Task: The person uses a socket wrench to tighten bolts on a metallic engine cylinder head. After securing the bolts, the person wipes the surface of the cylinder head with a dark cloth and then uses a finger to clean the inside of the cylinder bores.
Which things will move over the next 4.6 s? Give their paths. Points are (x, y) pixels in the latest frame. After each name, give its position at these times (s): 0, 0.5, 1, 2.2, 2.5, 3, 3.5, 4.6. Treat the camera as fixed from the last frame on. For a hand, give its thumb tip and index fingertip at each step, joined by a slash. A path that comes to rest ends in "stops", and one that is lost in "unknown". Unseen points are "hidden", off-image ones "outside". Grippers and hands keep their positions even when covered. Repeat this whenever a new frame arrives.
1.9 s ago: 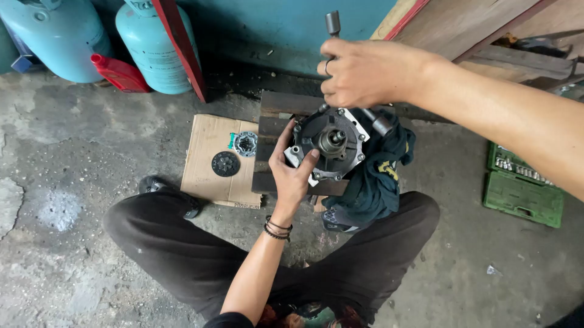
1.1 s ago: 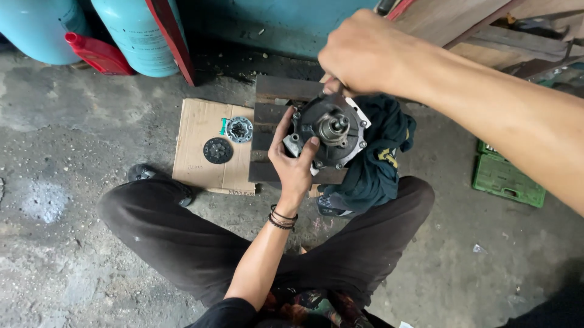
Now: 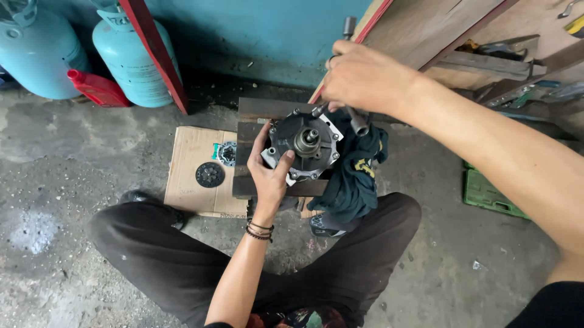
Y-shaped socket wrench: (345, 80) (331, 83) (337, 87) (341, 78) (335, 82) (354, 71) (338, 79) (340, 77)
right hand: (332, 106)/(344, 96) (328, 86)/(339, 93) (315, 97)/(324, 94) (328, 104)/(337, 92) (326, 96)/(339, 96) (334, 99)/(344, 91) (329, 93)/(339, 90) (322, 96)/(327, 102)

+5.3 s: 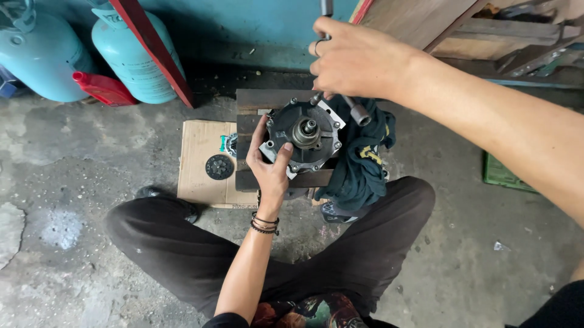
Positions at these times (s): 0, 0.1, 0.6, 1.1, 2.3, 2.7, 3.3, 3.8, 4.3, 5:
Y-shaped socket wrench: (335, 66) (331, 69) (333, 69) (337, 62) (365, 92) (362, 105) (379, 92) (365, 119) stops
right hand: (330, 88)/(333, 78) (327, 76)/(335, 79) (329, 75)/(335, 76) (325, 83)/(346, 84) (353, 110)/(366, 102) (346, 119)/(359, 105) (354, 120)/(382, 110) (360, 123)/(365, 122) (348, 125)/(351, 127) (347, 136)/(371, 129)

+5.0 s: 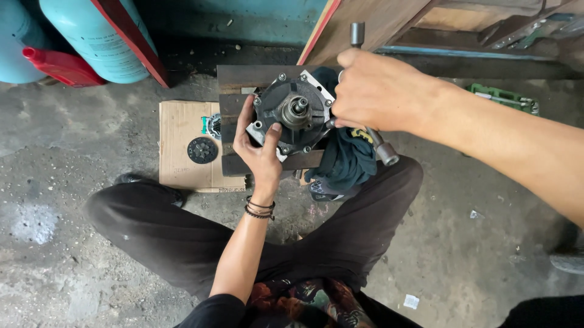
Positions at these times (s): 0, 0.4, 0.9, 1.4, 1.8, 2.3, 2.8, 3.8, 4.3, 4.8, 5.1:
Y-shaped socket wrench: (360, 100) (355, 107) (329, 131) (329, 132) (332, 136) (329, 126) (310, 122) (296, 134) (358, 17) (336, 29) (332, 44)
left hand: (278, 126)/(253, 96) (278, 128)/(254, 94) (281, 125)/(252, 94) (282, 123)/(252, 92) (277, 121)/(248, 91) (275, 123)/(250, 94) (262, 120)/(251, 94) (257, 118)/(244, 97) (263, 119)/(252, 93) (270, 120)/(257, 95) (267, 121)/(254, 96)
right hand: (341, 116)/(366, 108) (336, 129)/(353, 122) (315, 128)/(327, 134) (312, 127)/(339, 141) (307, 145)/(324, 141) (316, 143)/(334, 124) (303, 137)/(317, 126) (274, 143)/(286, 133) (345, 38)/(353, 26) (326, 62)/(322, 55) (315, 61)/(329, 51)

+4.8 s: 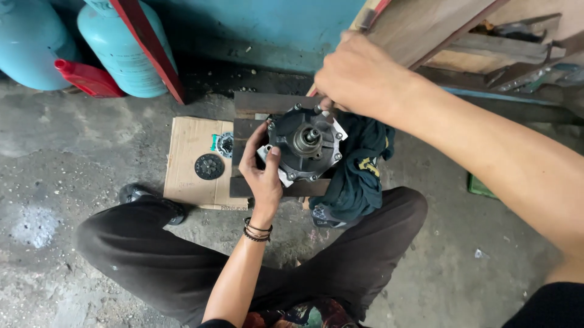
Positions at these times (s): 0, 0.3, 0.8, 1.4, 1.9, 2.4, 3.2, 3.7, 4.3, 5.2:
Y-shaped socket wrench: (345, 69) (340, 82) (341, 80) (336, 78) (336, 80) (330, 90) (331, 84) (329, 88) (335, 80) (346, 89)
left hand: (278, 149)/(267, 124) (275, 150)/(264, 125) (294, 113)/(285, 73) (297, 76)/(308, 105) (318, 103)/(319, 85) (325, 109)/(323, 109) (320, 102)/(308, 108) (315, 109)/(311, 106) (319, 107)/(315, 104) (330, 155)/(288, 107)
right hand: (334, 98)/(331, 91) (323, 97)/(337, 88) (321, 96)/(336, 87) (321, 79)/(342, 83) (323, 88)/(341, 89) (347, 71)/(339, 34) (313, 93)/(327, 81) (315, 71)/(342, 81) (325, 69)/(342, 75) (334, 97)/(334, 90)

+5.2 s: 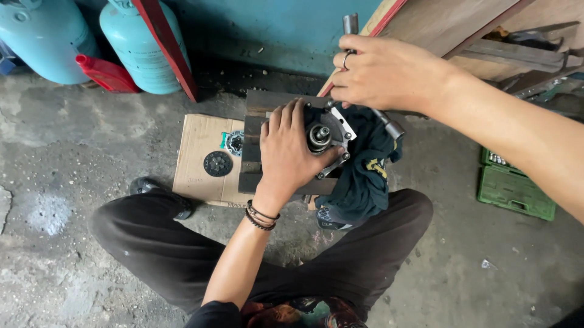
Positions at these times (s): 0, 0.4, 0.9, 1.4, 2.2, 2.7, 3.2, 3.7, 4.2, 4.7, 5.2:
Y-shaped socket wrench: (360, 84) (363, 83) (350, 86) (359, 81) (362, 88) (359, 88) (330, 75) (366, 83) (363, 81) (360, 80) (369, 76)
round metal engine housing with shaft: (314, 141) (315, 142) (317, 142) (316, 141) (317, 143) (326, 139) stops
left hand: (340, 149)/(302, 100) (334, 146)/(301, 101) (337, 147)/(302, 98) (333, 146)/(298, 98) (333, 148)/(301, 101) (396, 121)/(374, 52) (361, 117)/(323, 38) (353, 110)/(363, 60) (348, 96)/(351, 66) (340, 87)/(348, 71) (311, 98)/(347, 47)
right hand: (348, 92)/(348, 85) (357, 86)/(353, 84) (346, 94)/(350, 91) (352, 85)/(354, 85) (343, 101)/(353, 88) (340, 98)/(343, 90) (333, 83)/(340, 79) (356, 86)/(358, 81) (357, 82)/(336, 76) (358, 85)/(333, 71) (354, 90)/(362, 82)

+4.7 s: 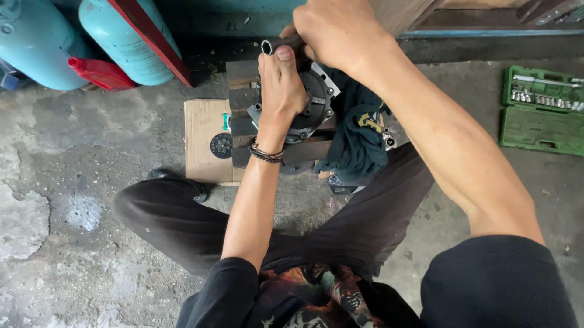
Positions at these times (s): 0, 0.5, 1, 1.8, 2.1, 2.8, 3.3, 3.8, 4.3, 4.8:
Y-shaped socket wrench: (316, 36) (328, 33) (366, 97) (350, 113) (349, 111) (348, 113) (374, 113) (351, 98) (352, 98) (348, 102)
round metal engine housing with shaft: (297, 105) (297, 105) (297, 105) (285, 107) (286, 106) (285, 103) stops
left hand: (283, 47)/(303, 29) (249, 63)/(288, 1) (295, 117)/(267, 66) (302, 149)/(223, 93) (303, 150)/(267, 114) (277, 136)/(256, 112) (243, 140)/(236, 147) (217, 128)/(230, 122) (255, 137)/(226, 106) (321, 120)/(285, 59)
right hand: (318, 43)/(290, 33) (315, 50)/(322, 39) (355, 105)/(364, 70) (322, 139)/(345, 95) (326, 134)/(337, 95) (336, 126)/(335, 121) (376, 109)/(380, 107) (336, 111)/(339, 87) (323, 125)/(343, 92) (299, 149)/(316, 126)

